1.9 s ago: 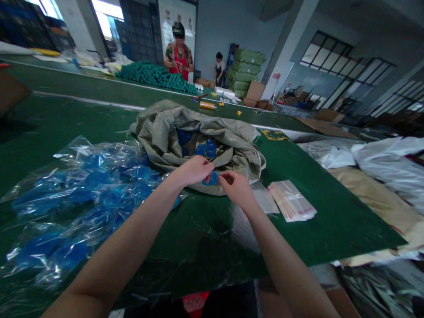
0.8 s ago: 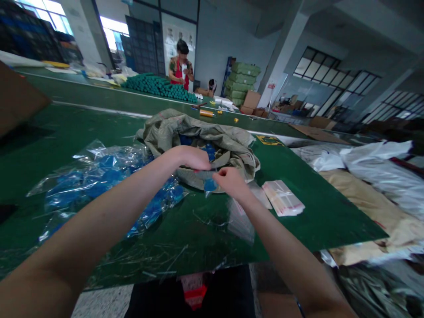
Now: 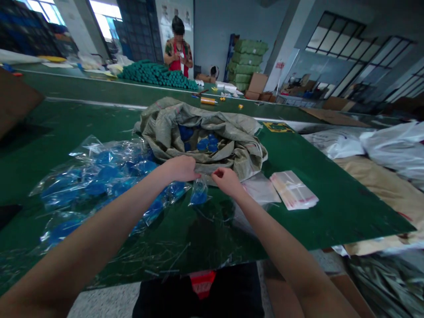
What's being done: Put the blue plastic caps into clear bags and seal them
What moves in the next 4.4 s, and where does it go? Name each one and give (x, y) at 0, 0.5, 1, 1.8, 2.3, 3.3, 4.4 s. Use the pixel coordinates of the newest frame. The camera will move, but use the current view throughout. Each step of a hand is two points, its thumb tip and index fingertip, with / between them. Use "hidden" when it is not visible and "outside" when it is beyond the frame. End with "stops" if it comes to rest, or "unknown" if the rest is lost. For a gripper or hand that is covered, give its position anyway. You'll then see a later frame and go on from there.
blue plastic cap: (199, 198) (198, 197) (198, 194) (197, 195) (196, 196) (197, 190) (202, 189)
small clear plastic bag: (200, 191) (199, 190) (198, 187) (197, 190) (197, 189) (197, 184) (202, 181)
left hand: (202, 176)/(191, 178) (194, 174)/(193, 168) (188, 178)/(184, 181) (188, 182)/(189, 187) (192, 183)/(191, 186) (191, 179)/(189, 181) (195, 178)/(192, 180)
right hand: (213, 176)/(213, 178) (196, 170)/(203, 172) (205, 171)/(203, 173) (201, 180)/(200, 181) (200, 179)/(199, 181) (204, 182)/(206, 183) (212, 171)/(212, 172)

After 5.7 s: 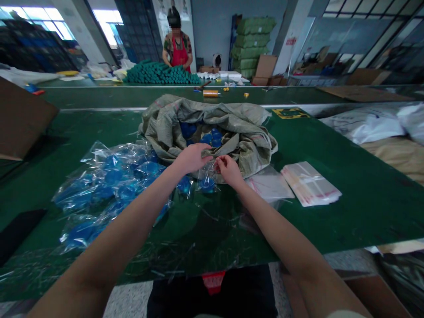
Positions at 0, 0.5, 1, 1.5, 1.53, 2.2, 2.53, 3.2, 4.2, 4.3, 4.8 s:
blue plastic cap: (207, 185) (207, 184) (210, 184) (211, 181) (211, 180) (213, 179) stops
small clear plastic bag: (207, 177) (208, 177) (210, 176) (212, 174) (212, 174) (213, 172) (214, 174) stops
left hand: (211, 158)/(211, 152) (213, 159)/(213, 162) (210, 157)/(210, 160) (218, 157)/(219, 159) (219, 157)/(219, 159) (220, 154)/(219, 156) (222, 158)/(223, 161) stops
right hand: (217, 160)/(216, 162) (219, 186)/(218, 188) (221, 188)/(219, 189) (222, 165)/(220, 163) (221, 164)/(220, 162) (223, 159)/(220, 162) stops

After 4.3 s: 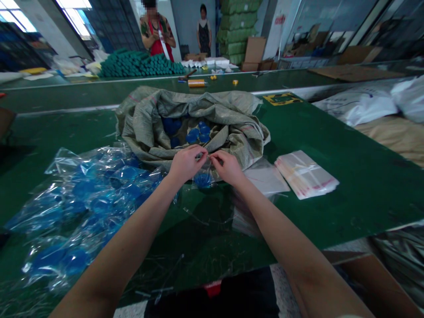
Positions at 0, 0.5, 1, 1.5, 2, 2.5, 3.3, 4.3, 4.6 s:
left hand: (205, 155)/(207, 155) (207, 158)/(209, 157) (207, 158)/(208, 158) (205, 158)/(207, 158) (182, 145)/(182, 145) (169, 145)/(167, 148) (197, 160)/(199, 163) (196, 163)/(196, 163) (197, 168)/(195, 167)
right hand: (212, 159)/(209, 161) (211, 159)/(208, 158) (212, 159)/(207, 159) (211, 160)/(207, 160) (214, 157)/(213, 159) (216, 155)/(216, 156) (214, 158)/(216, 158) (211, 164)/(214, 162) (212, 167)/(214, 165)

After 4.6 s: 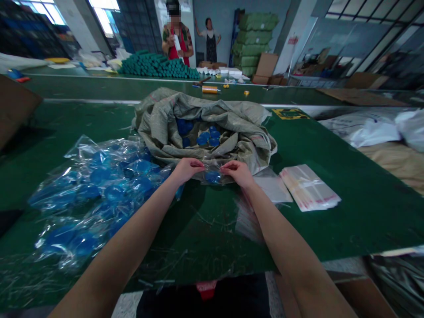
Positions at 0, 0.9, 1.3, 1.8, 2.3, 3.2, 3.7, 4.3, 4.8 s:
left hand: (206, 169)/(204, 168) (203, 168)/(205, 168) (201, 170)/(205, 171) (200, 172)/(205, 174) (200, 174)/(204, 176) (201, 175)/(205, 176) (198, 174)/(206, 169) (206, 183)/(203, 188) (205, 182)/(203, 187)
right hand: (221, 170)/(223, 168) (224, 171)/(223, 170) (226, 172)/(222, 171) (225, 172)/(223, 171) (227, 173)/(224, 175) (229, 166)/(228, 170) (221, 180)/(226, 184) stops

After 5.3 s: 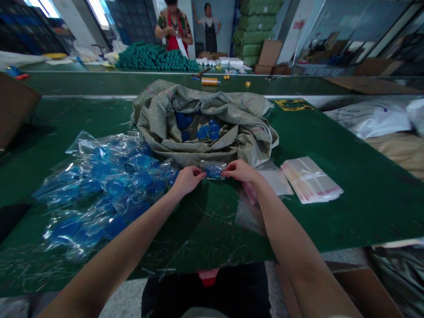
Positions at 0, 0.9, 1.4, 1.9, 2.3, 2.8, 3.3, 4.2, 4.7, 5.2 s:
blue plastic cap: (213, 172) (213, 173) (213, 174) (215, 170) (208, 169) (177, 178) stops
small clear plastic bag: (213, 170) (213, 172) (213, 173) (215, 168) (208, 167) (176, 176) stops
blue plastic cap: hidden hidden hidden hidden hidden hidden (203, 134) (216, 182) stops
small clear plastic bag: hidden hidden hidden hidden hidden hidden hidden (264, 183) (204, 164) (212, 166)
left hand: (206, 174)/(203, 175) (207, 173)/(205, 175) (205, 173)/(205, 168) (207, 171)/(207, 170) (198, 168)/(195, 170) (171, 179)/(170, 172) (202, 136)/(197, 134) (214, 188)/(214, 173) (208, 158)/(210, 158) (211, 163)/(210, 165)
right hand: (220, 175)/(225, 176) (219, 175)/(221, 175) (219, 175)/(222, 175) (221, 168)/(223, 168) (220, 168)/(220, 167) (235, 136)/(237, 146) (249, 145)/(254, 157) (273, 173)/(270, 173) (208, 166)/(208, 161) (218, 159)/(222, 155)

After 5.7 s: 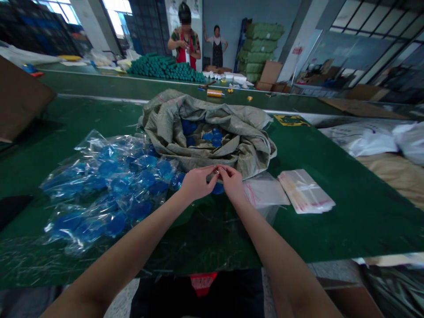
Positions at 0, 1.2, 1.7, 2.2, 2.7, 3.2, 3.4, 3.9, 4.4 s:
small clear plastic bag: (216, 175) (216, 167) (221, 167) (222, 169) (223, 164) (226, 164) (224, 157) (225, 154) (222, 154)
left hand: (216, 174)/(218, 168) (222, 175)/(217, 168) (216, 168)/(214, 171) (212, 170)/(213, 170) (218, 168)/(212, 167) (218, 170)/(215, 176) (217, 167)/(213, 174) (217, 165)/(213, 172) (218, 162)/(213, 169)
right hand: (218, 168)/(216, 167) (221, 167)/(224, 172) (219, 172)/(225, 163) (218, 175)/(220, 161) (227, 168)/(227, 170) (232, 168)/(235, 173) (228, 168)/(235, 177) (229, 165)/(238, 177) (228, 164)/(234, 170)

